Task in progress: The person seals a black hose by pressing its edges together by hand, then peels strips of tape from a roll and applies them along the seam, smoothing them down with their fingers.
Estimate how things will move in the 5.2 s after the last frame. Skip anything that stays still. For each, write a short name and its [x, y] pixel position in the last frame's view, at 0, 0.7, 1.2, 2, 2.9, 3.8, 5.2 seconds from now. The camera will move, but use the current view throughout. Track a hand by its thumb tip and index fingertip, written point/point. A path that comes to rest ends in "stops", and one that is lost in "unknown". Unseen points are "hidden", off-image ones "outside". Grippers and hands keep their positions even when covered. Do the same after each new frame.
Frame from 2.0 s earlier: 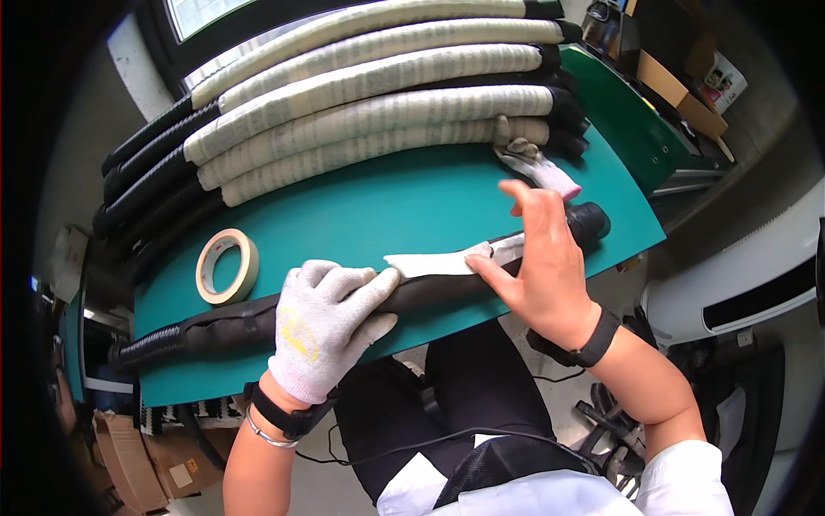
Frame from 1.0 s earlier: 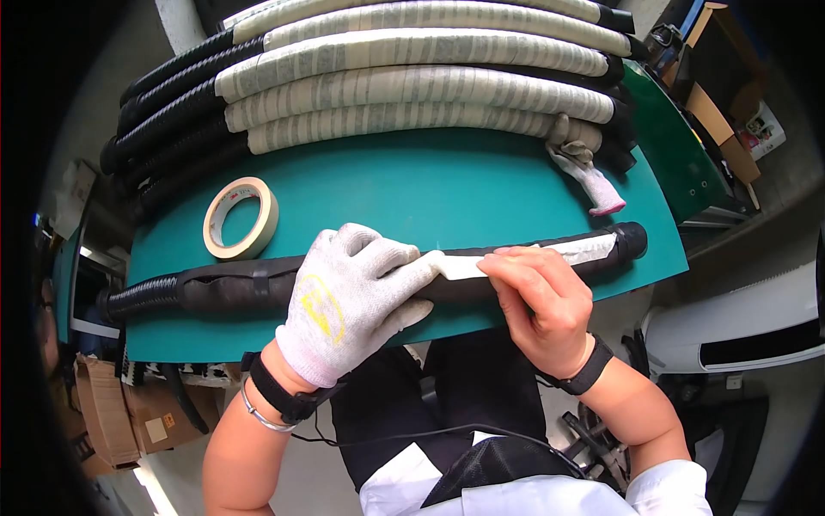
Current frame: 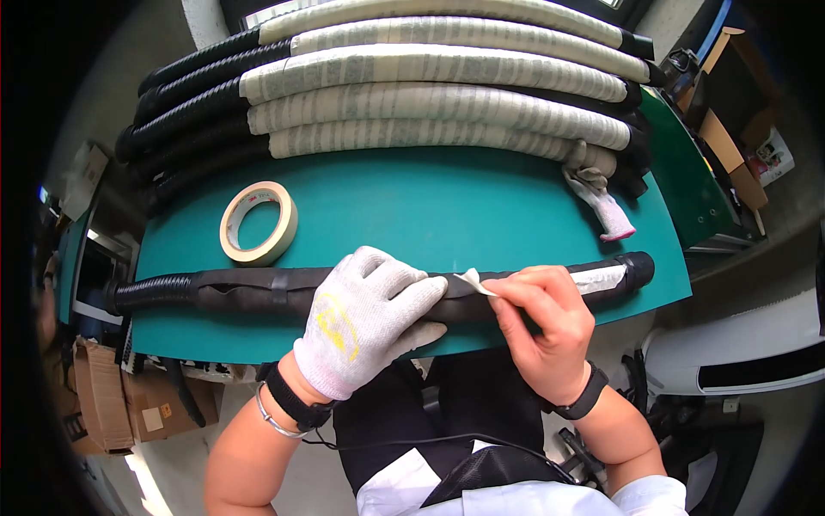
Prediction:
black hose with foam sleeve: [387, 295] [445, 304] [468, 303] [421, 308] [408, 301] [404, 301] [398, 289]
strip of masking tape: [483, 286] [518, 305] [551, 298] [502, 288] [491, 291] [464, 296] [477, 262]
left hand: [430, 334]/[440, 286] [474, 288]/[442, 300] [545, 289]/[513, 291] [460, 285]/[424, 302] [389, 322]/[359, 251] [403, 334]/[411, 271] [454, 337]/[485, 289]
right hand: [493, 302]/[491, 280] [539, 312]/[553, 289] [544, 311]/[554, 297] [537, 302]/[543, 289] [535, 309]/[540, 287] [478, 322]/[473, 291] [495, 269]/[500, 257]

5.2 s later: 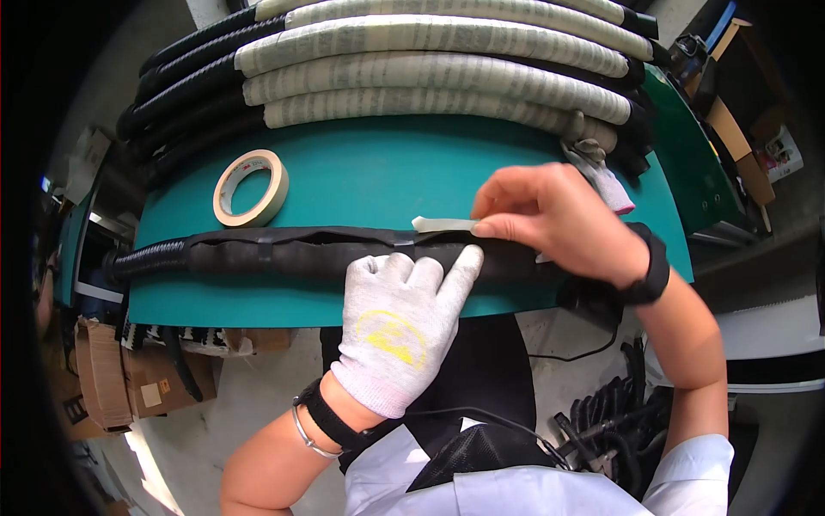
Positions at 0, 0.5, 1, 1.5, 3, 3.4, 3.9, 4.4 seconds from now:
black hose with foam sleeve: [380, 250] [385, 244] [381, 239] [405, 254] [437, 251] [440, 250] [426, 251] [418, 251]
strip of masking tape: [462, 224] [480, 227] [473, 232] [470, 234] [507, 235] [502, 236] [507, 239] [506, 241]
left hand: [438, 302]/[470, 252] [443, 294]/[474, 246] [444, 286]/[470, 237] [424, 278]/[416, 211] [442, 284]/[486, 225] [438, 285]/[485, 225] [435, 282]/[482, 224] [445, 279]/[479, 229]
right hand: [480, 231]/[486, 220] [502, 246]/[497, 228] [499, 251]/[498, 235] [491, 271]/[496, 241] [524, 265]/[525, 213] [518, 263]/[519, 238] [528, 275]/[523, 253] [522, 255]/[525, 231]

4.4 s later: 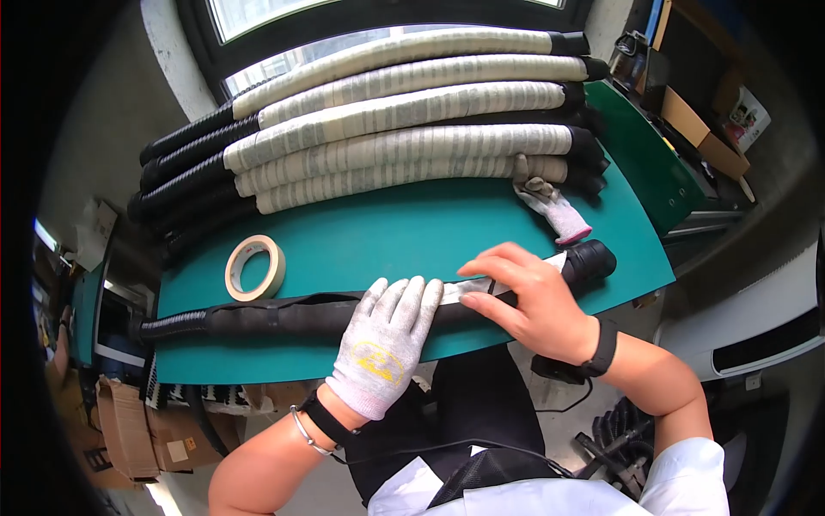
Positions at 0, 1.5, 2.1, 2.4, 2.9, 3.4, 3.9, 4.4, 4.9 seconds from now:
black hose with foam sleeve: [387, 310] [372, 320] [374, 320] [373, 321] [374, 322] [424, 297] [412, 295] [444, 290] [440, 290]
strip of masking tape: [454, 292] [434, 309] [434, 309] [434, 309] [434, 309] [545, 271] [557, 268] [566, 264] [566, 264]
left hand: [416, 328]/[435, 284] [362, 343]/[353, 292] [361, 344]/[353, 293] [362, 342]/[353, 293] [364, 343]/[353, 294] [321, 348]/[286, 293] [326, 332]/[297, 284] [428, 295]/[413, 270] [421, 288]/[414, 264]
right hand: [470, 300]/[469, 280] [433, 374]/[438, 299] [514, 322]/[502, 293] [499, 310]/[508, 295] [505, 331]/[503, 279] [586, 300]/[585, 244] [493, 298]/[494, 272] [470, 292]/[476, 270] [466, 284]/[469, 268]

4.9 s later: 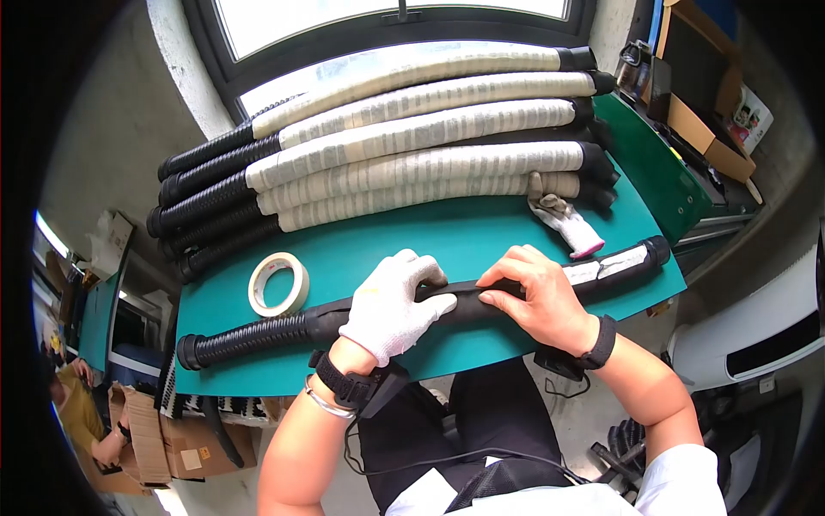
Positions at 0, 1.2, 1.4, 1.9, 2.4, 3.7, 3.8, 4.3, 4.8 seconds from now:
black hose with foam sleeve: [462, 306] [467, 300] [469, 298] [471, 299] [460, 309] [408, 321] [407, 325] [409, 332] [409, 332]
roll of masking tape: [278, 285] [278, 285] [278, 285] [278, 285] [278, 285] [339, 438] [366, 454] [405, 449] [404, 445]
left hand: [443, 303]/[436, 281] [454, 303]/[445, 279] [452, 298]/[447, 277] [455, 296]/[460, 282] [457, 303]/[461, 288] [357, 493]/[335, 421] [388, 508]/[366, 439] [435, 485]/[413, 439] [442, 478]/[421, 443]
right hand: [486, 299]/[489, 284] [485, 296]/[481, 276] [490, 289]/[487, 277] [500, 291]/[494, 284] [510, 328]/[488, 286] [504, 352]/[493, 319] [503, 356]/[493, 325] [451, 489]/[438, 471] [435, 480]/[432, 470]

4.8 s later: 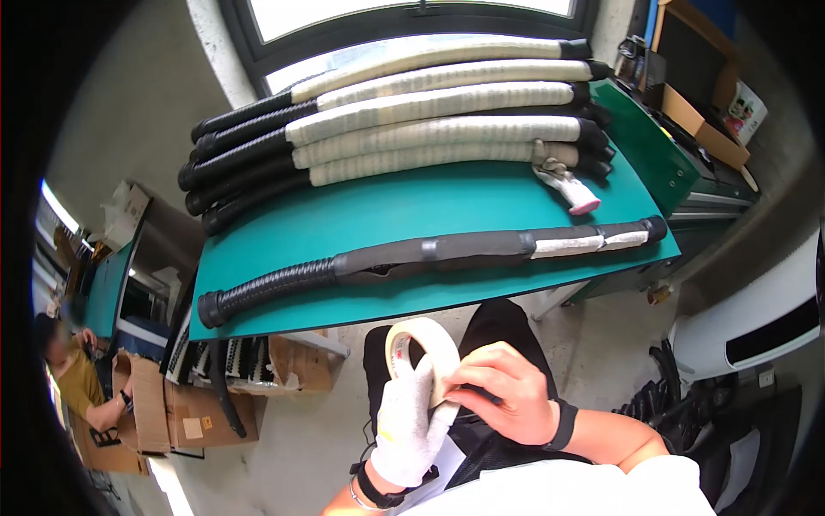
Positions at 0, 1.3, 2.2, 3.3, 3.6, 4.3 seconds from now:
roll of masking tape: [421, 359] [429, 374] [444, 382] [415, 384] [367, 352] [287, 217]
strip of masking tape: hidden hidden hidden [486, 392] [460, 375] [524, 158]
left hand: [455, 403]/[437, 358] [461, 403]/[443, 359] [471, 413]/[457, 377] [419, 415]/[420, 408] [397, 375]/[386, 376] [291, 221]/[282, 212]
right hand: [450, 395]/[450, 374] [457, 392]/[459, 378] [464, 400]/[466, 377] [516, 387]/[527, 382] [506, 375]/[519, 368] [540, 256]/[565, 181]

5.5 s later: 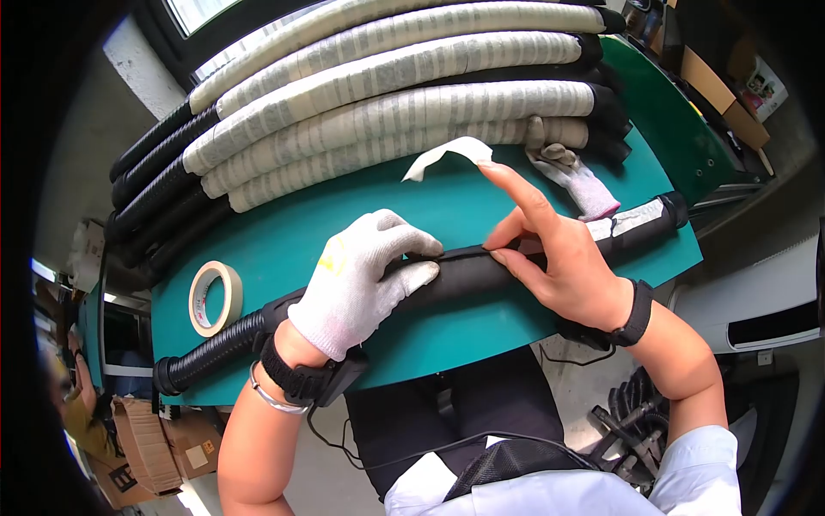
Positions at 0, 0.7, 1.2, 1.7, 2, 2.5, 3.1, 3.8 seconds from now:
black hose with foam sleeve: [445, 276] [447, 279] [446, 276] [450, 283] [443, 279] [418, 282] [424, 286] [417, 287]
strip of masking tape: [447, 147] [393, 191] [409, 184] [431, 203] [424, 202] [408, 199] [393, 212] [397, 207]
left hand: [427, 277]/[431, 248] [430, 282]/[420, 245] [425, 281]/[426, 251] [426, 282]/[435, 262] [422, 297]/[424, 255] [400, 317]/[404, 253] [386, 323]/[405, 275] [382, 321]/[401, 269]
right hand: [500, 259]/[485, 162] [507, 251]/[422, 201] [508, 253]/[453, 210] [491, 282]/[444, 211] [481, 294]/[449, 212] [482, 291]/[436, 216] [485, 291]/[425, 210] [485, 288]/[432, 200]

